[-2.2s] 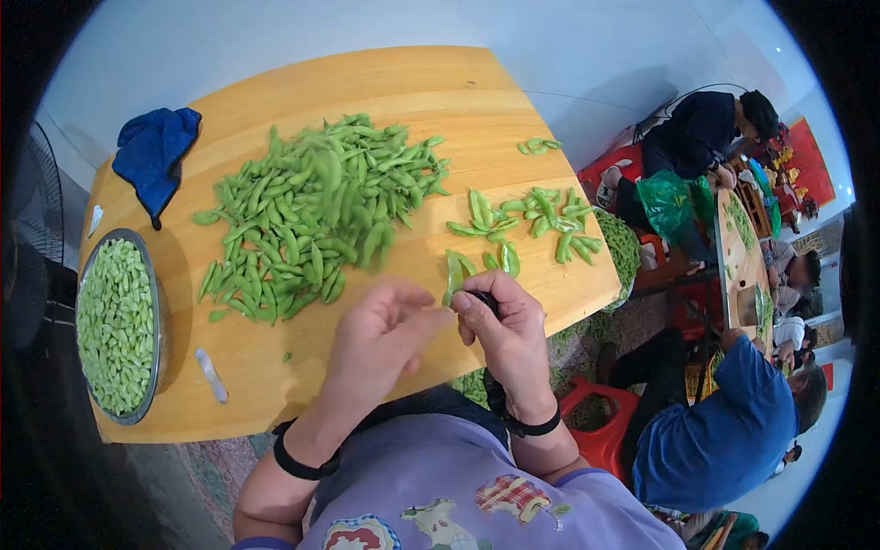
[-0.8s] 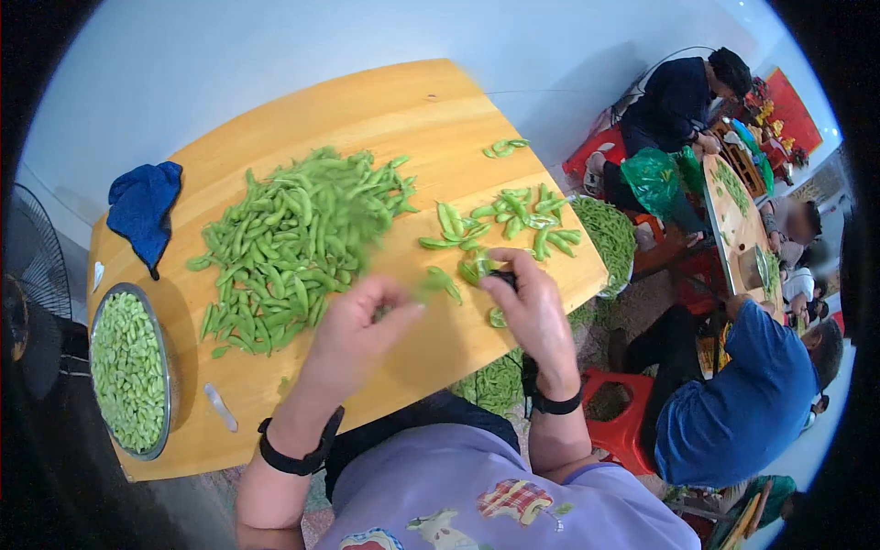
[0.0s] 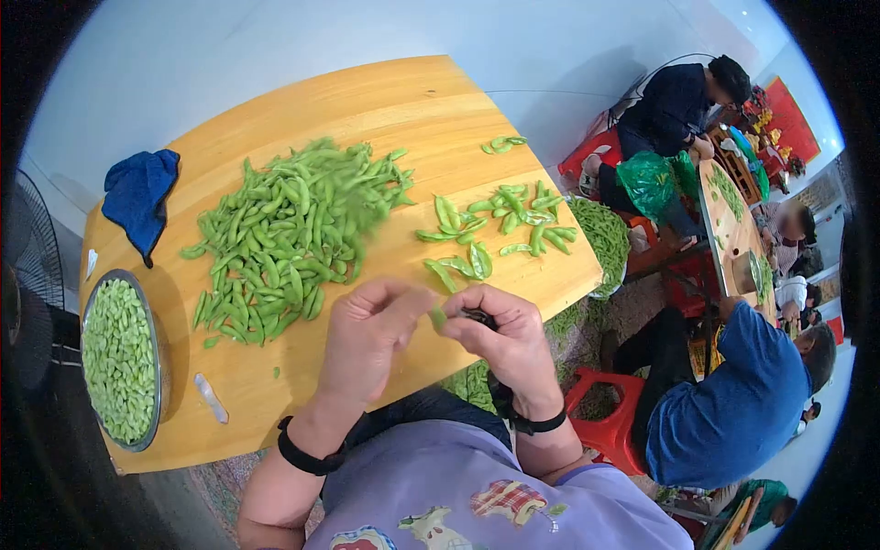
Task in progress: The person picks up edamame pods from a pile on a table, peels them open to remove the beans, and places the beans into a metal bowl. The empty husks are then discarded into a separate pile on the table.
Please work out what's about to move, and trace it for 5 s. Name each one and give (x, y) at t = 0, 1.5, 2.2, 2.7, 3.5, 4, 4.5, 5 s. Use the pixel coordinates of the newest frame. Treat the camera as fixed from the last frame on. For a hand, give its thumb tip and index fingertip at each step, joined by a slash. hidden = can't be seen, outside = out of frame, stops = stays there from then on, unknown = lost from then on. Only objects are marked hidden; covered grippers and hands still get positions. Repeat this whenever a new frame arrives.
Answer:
green edamame pod: (439, 318) (428, 319) (425, 324) (443, 283) stops
green edamame pod: hidden hidden hidden hidden (409, 303) (406, 321) (420, 338) (426, 348)
left hand: (421, 297)/(425, 301) (437, 338)/(425, 348) (407, 327)/(421, 313) (314, 281)/(317, 281) (384, 301)/(385, 284) (387, 296)/(398, 304) (413, 321)/(415, 321) (420, 332)/(424, 330)
right hand: (447, 326)/(446, 313) (436, 366)/(442, 358) (429, 356)/(431, 347) (509, 275)/(531, 229) (413, 325)/(417, 306) (429, 350)/(416, 334) (434, 364)/(432, 349) (438, 363)/(437, 354)

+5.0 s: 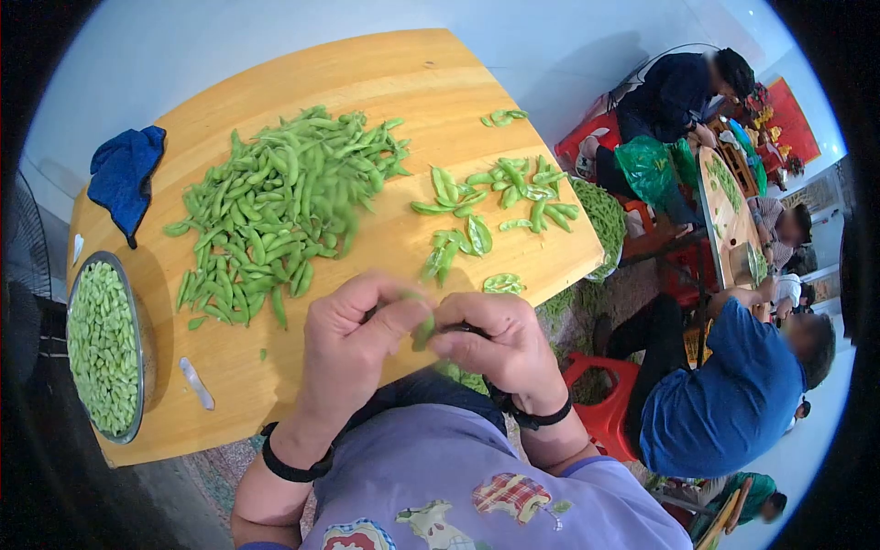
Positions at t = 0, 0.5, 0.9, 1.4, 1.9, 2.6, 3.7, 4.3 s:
green edamame pod: (424, 327) (419, 297) (432, 330) (424, 304) (409, 323) (494, 216) hidden hidden
green edamame pod: (279, 307) (279, 307) (279, 307) (279, 307) (279, 307) (279, 307) (395, 294) (415, 302)
left hand: (417, 310)/(421, 307) (433, 307)/(421, 307) (421, 316)/(424, 317) (419, 315)/(417, 284) (405, 311)/(404, 307) (328, 340)/(329, 336) (389, 287)/(383, 271) (416, 296)/(410, 289)
right hand: (437, 345)/(436, 334) (430, 337)/(436, 329) (454, 331)/(448, 337) (436, 323)/(433, 325) (422, 331)/(425, 337) (502, 248)/(504, 225) (409, 330)/(406, 310) (423, 329)/(424, 315)

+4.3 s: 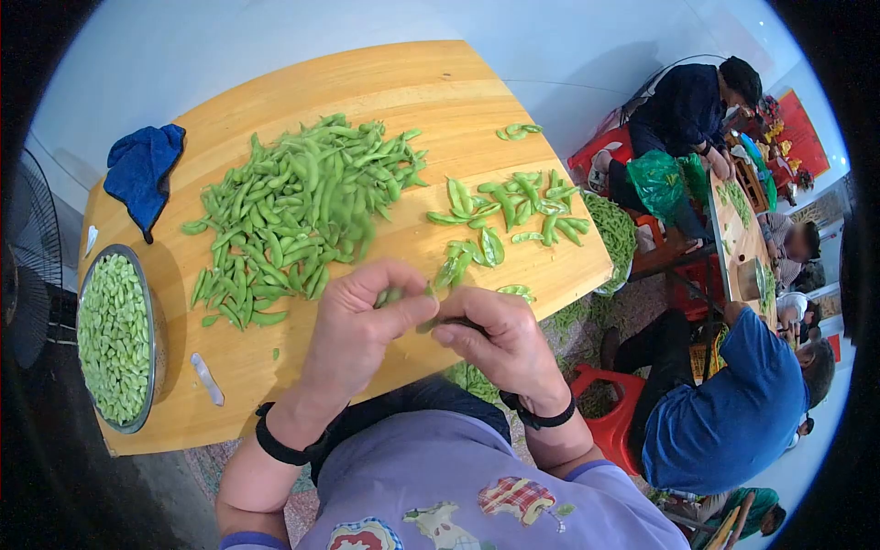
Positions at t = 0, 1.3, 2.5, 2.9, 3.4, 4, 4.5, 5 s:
green edamame pod: (429, 309) (438, 327) (443, 275) hidden hidden hidden hidden hidden
green edamame pod: hidden hidden hidden hidden (334, 292) (379, 289) (401, 329) (415, 335)
left hand: (432, 303)/(426, 296) (442, 317)/(437, 325) (392, 326)/(403, 315) (315, 304)/(309, 299) (316, 303)/(314, 301) (352, 292)/(356, 287) (383, 309)/(380, 304) (408, 320)/(402, 323)
right hand: (437, 334)/(438, 322) (450, 348)/(446, 340) (446, 303)/(450, 295) (474, 278)/(488, 236) (398, 321)/(388, 277) (372, 305)/(370, 291) (421, 346)/(403, 327) (426, 357)/(422, 340)

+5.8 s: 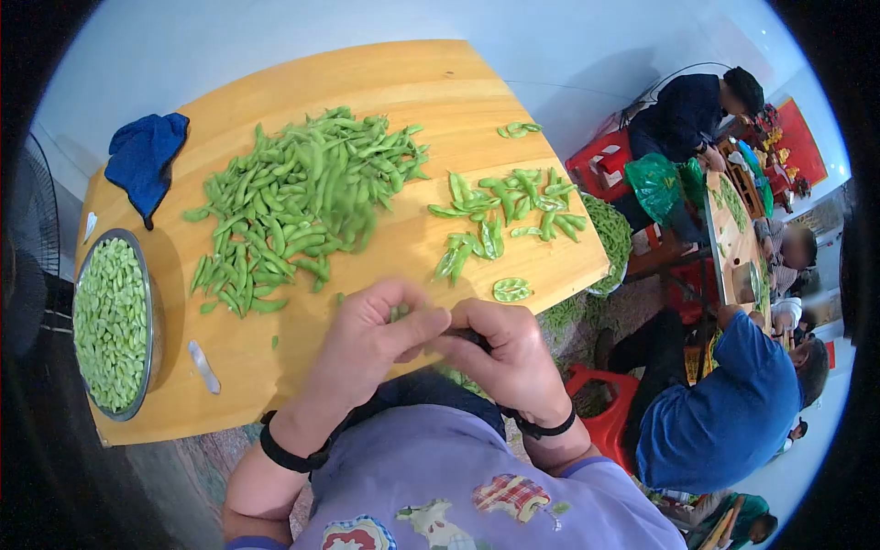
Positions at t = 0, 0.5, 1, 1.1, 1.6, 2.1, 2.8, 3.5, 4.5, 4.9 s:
green edamame pod: (443, 324) (436, 316) (458, 263) stops
green edamame pod: (340, 298) (340, 298) (340, 298) (340, 298) (357, 308) (431, 319) (470, 346) (481, 336) (473, 327) (483, 298)
left hand: (439, 313)/(426, 314) (421, 303)/(427, 300) (367, 328)/(360, 327) (337, 321)/(324, 313) (341, 312)/(335, 305) (416, 301)/(416, 294) (458, 325)/(458, 325) (482, 326)/(480, 327) (464, 320)/(466, 318) (461, 324)/(463, 327)
right hand: (439, 344)/(443, 335) (441, 337)/(445, 321) (521, 252)/(531, 219) (497, 265)/(502, 234) (382, 324)/(377, 302) (455, 339)/(441, 324) (479, 360)/(477, 345) (489, 347)/(485, 343) (483, 333)/(479, 337) (490, 318)/(489, 312)

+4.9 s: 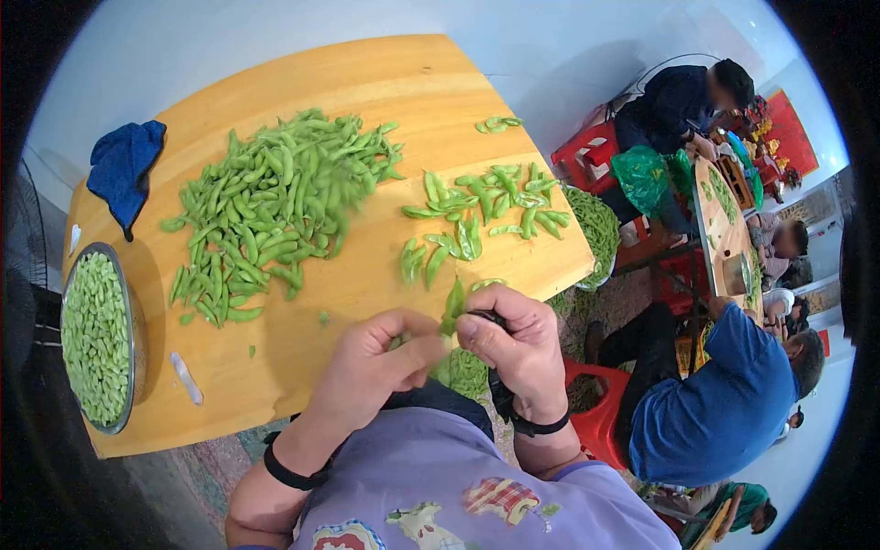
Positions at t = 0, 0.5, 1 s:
green edamame pod: (454, 307) (449, 320) (414, 324)
left hand: (432, 333)/(436, 335) (428, 339)/(437, 356) (409, 338)/(412, 351)
right hand: (461, 327)/(460, 321) (461, 335)/(459, 332) (435, 348)/(438, 339)

